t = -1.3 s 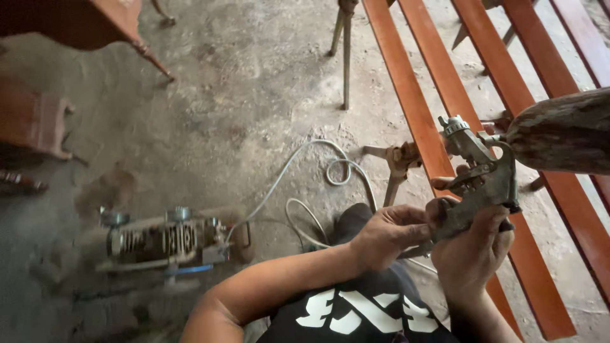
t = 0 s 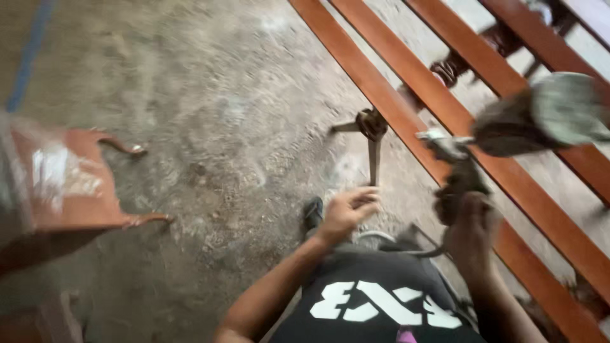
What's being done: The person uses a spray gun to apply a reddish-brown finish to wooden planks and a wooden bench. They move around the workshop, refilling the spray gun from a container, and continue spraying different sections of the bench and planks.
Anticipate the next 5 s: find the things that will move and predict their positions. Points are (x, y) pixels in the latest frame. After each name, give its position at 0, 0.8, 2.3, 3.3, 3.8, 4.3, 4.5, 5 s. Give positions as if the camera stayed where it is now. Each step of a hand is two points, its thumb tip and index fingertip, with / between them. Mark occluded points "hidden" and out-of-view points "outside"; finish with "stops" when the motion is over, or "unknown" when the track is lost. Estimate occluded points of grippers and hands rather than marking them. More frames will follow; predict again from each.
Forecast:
metal spray gun with paint cup: (481, 152) (520, 272) outside (351, 87) (348, 87) (333, 27) (362, 50) (521, 335)
left hand: (379, 207)/(381, 192) (396, 234)/(403, 231) (381, 248)/(387, 243) (289, 169)/(294, 165) (287, 160)/(291, 156) (287, 152)/(292, 148) (289, 155)/(295, 151) (338, 165)/(343, 163)
right hand: (477, 190)/(455, 193) (480, 294)/(467, 282) outside (328, 103)/(328, 118) (324, 110)/(328, 118) (322, 49)/(319, 64) (346, 71)/(343, 83) (485, 332)/(466, 328)

